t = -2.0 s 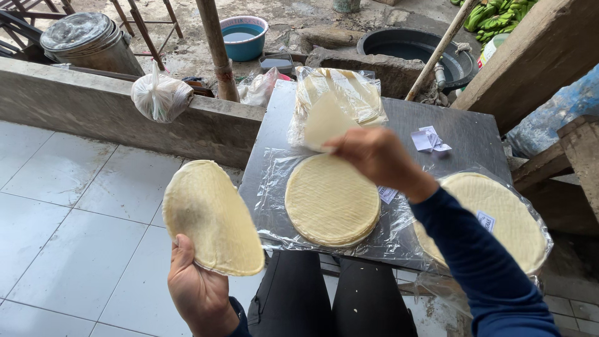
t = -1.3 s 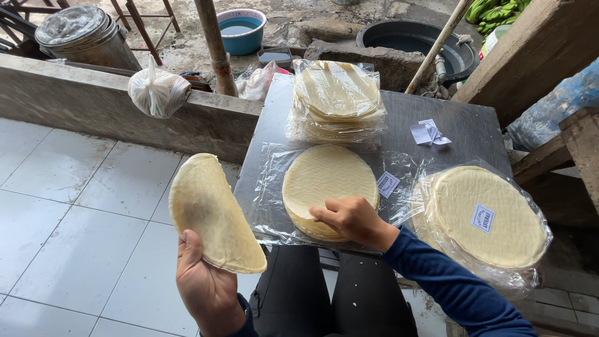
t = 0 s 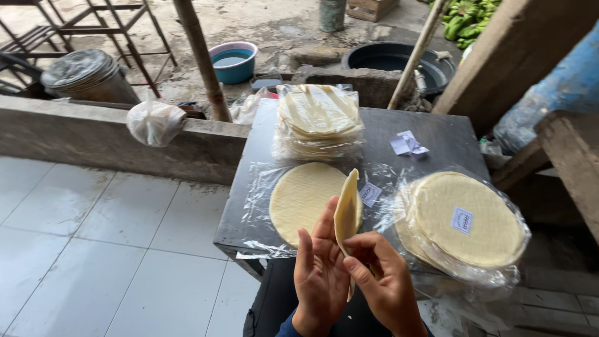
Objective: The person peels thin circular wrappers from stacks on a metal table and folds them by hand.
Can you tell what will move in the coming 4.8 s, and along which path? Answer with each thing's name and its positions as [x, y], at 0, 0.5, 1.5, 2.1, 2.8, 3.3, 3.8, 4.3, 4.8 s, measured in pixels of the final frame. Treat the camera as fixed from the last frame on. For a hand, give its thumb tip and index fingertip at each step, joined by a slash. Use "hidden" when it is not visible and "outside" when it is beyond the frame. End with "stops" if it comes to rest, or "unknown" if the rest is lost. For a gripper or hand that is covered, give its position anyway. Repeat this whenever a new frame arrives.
small stack of round wrappers: [347, 220] [394, 306] outside outside outside outside outside outside outside
left hand: [300, 230]/[335, 200] [381, 281]/[387, 235] outside/[333, 310] outside/[348, 329] outside outside outside outside/[376, 326] outside/[383, 324]
right hand: [348, 261]/[348, 246] [411, 259]/[406, 251] outside/[369, 329] outside outside outside outside outside outside

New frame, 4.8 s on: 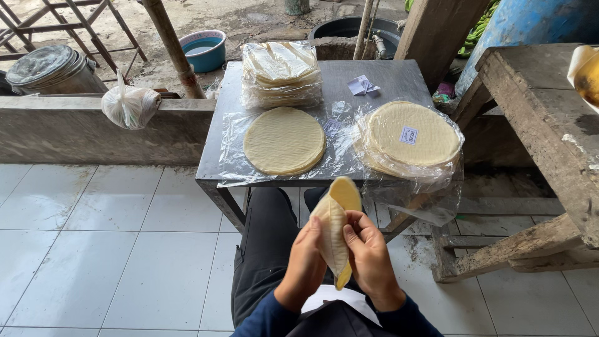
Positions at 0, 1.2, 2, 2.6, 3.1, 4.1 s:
small stack of round wrappers: [339, 229] [401, 212] [414, 137] [401, 145] [392, 150] [329, 198]
thin round wrapper: hidden [280, 206] [287, 137] [287, 140] [279, 140] [279, 140]
left hand: [314, 216]/[334, 209] [214, 190]/[243, 171] [243, 128]/[261, 115] [260, 125]/[268, 119] [252, 123]/[239, 105] [310, 173]/[305, 158]
right hand: [346, 225]/[339, 216] [457, 186]/[441, 182] [438, 104]/[425, 104] [428, 114]/[416, 113] [410, 123]/[398, 124] [341, 186]/[338, 182]

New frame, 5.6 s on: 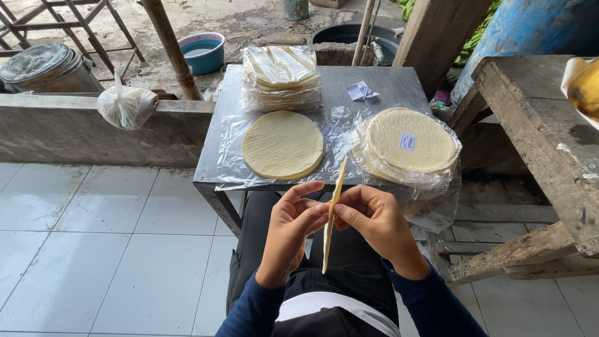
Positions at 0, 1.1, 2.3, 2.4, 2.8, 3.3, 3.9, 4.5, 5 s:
small stack of round wrappers: [332, 213] [316, 203] [341, 231] [343, 233] [342, 236] [342, 246] [346, 233] [341, 230] [343, 228]
left hand: [322, 206]/[320, 185] [287, 205]/[315, 187] [313, 222]/[343, 201] [318, 219]/[337, 203] [321, 221]/[332, 210] [326, 223]/[331, 209] [330, 226]/[333, 208] [331, 228]/[333, 209] [334, 231]/[336, 210]
right hand: [339, 208]/[335, 206] [373, 212]/[388, 196] [332, 231]/[341, 205] [331, 235]/[339, 209] [336, 241]/[346, 220] [338, 248]/[341, 232] [337, 254]/[347, 229] [340, 247]/[347, 231] [354, 219]/[350, 221]

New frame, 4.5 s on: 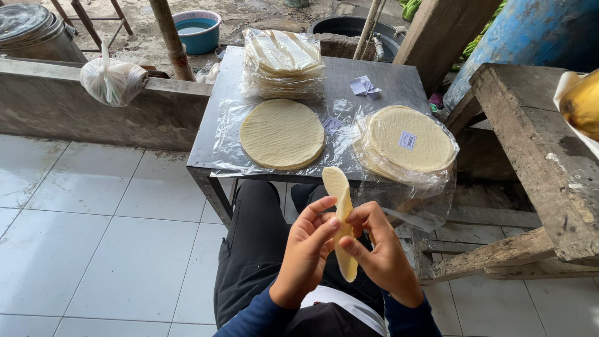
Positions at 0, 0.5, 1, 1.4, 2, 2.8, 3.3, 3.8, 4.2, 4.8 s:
small stack of round wrappers: [343, 223] [345, 221] [326, 220] [310, 210] [298, 201] [184, 214] [163, 214] [163, 213] [170, 212] [174, 211]
thin round wrapper: hidden hidden hidden hidden hidden [280, 122] [298, 61] [278, 127] [278, 132] [287, 134]
left hand: [333, 221]/[334, 202] [336, 223]/[338, 202] [314, 211]/[327, 193] [327, 217]/[320, 192] [248, 201]/[270, 185] [113, 231]/[133, 206] [119, 229]/[135, 205] [125, 225]/[144, 201] [138, 219]/[155, 195] [138, 222]/[159, 198]
right hand: [342, 240]/[348, 224] [356, 213]/[352, 214] [339, 217]/[332, 220] [336, 205]/[319, 199] [351, 200]/[341, 196] [296, 55]/[292, 72] [275, 33]/[286, 31] [259, 141]/[261, 138] [257, 156]/[259, 151] [307, 121]/[315, 119]

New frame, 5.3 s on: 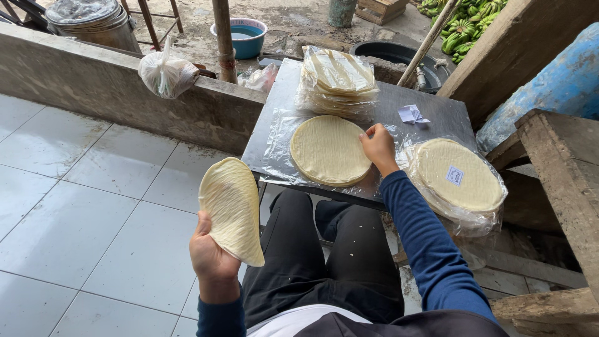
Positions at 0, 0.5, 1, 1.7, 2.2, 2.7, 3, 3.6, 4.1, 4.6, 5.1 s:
small stack of round wrappers: [231, 211] [299, 212] [356, 227] [366, 267] [383, 253] [386, 255] [385, 252] [386, 245] [365, 242] [362, 237] [363, 255]
left hand: [200, 214]/[218, 194] [273, 209]/[297, 196] [320, 215]/[357, 197] [361, 239]/[374, 217] [395, 252]/[385, 220] [391, 252]/[395, 230] [390, 249]/[393, 227] [385, 243]/[381, 222] [352, 227]/[356, 212] [360, 235]/[361, 220] [371, 249]/[371, 231]
right hand: [361, 135]/[369, 136] [326, 226]/[329, 213] [349, 248]/[353, 234] [409, 231]/[407, 226] [403, 241]/[396, 238] [400, 245]/[386, 240] [402, 243]/[389, 240] [393, 245]/[382, 243] [390, 237]/[377, 238] [379, 230]/[367, 226] [356, 239]/[353, 239]

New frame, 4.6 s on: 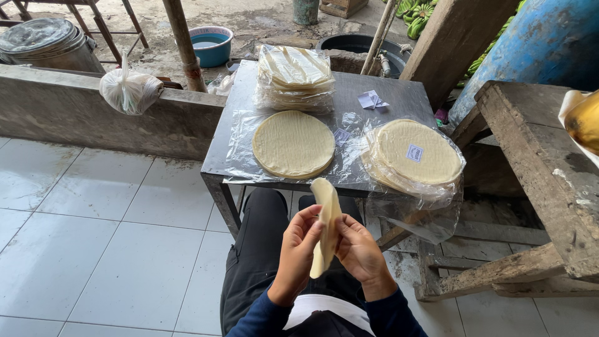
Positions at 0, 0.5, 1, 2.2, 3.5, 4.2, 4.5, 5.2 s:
small stack of round wrappers: [325, 227] [326, 245] [328, 251] [129, 236] [231, 221] [312, 238] [308, 235] [303, 232]
thin round wrapper: hidden hidden hidden [283, 111] [289, 142] stops
left hand: [320, 225]/[321, 210] [330, 238]/[332, 220] [298, 234]/[323, 231] [76, 263]/[94, 230] [198, 226]/[223, 207] [296, 225]/[314, 209] [285, 222]/[310, 207] [266, 224]/[306, 207]
right hand: [342, 218]/[330, 216] [320, 230]/[318, 230] [345, 224]/[345, 227] [323, 72]/[316, 73] [314, 136]/[325, 121] [322, 230]/[309, 231] [316, 235]/[308, 233] [301, 246]/[304, 240]

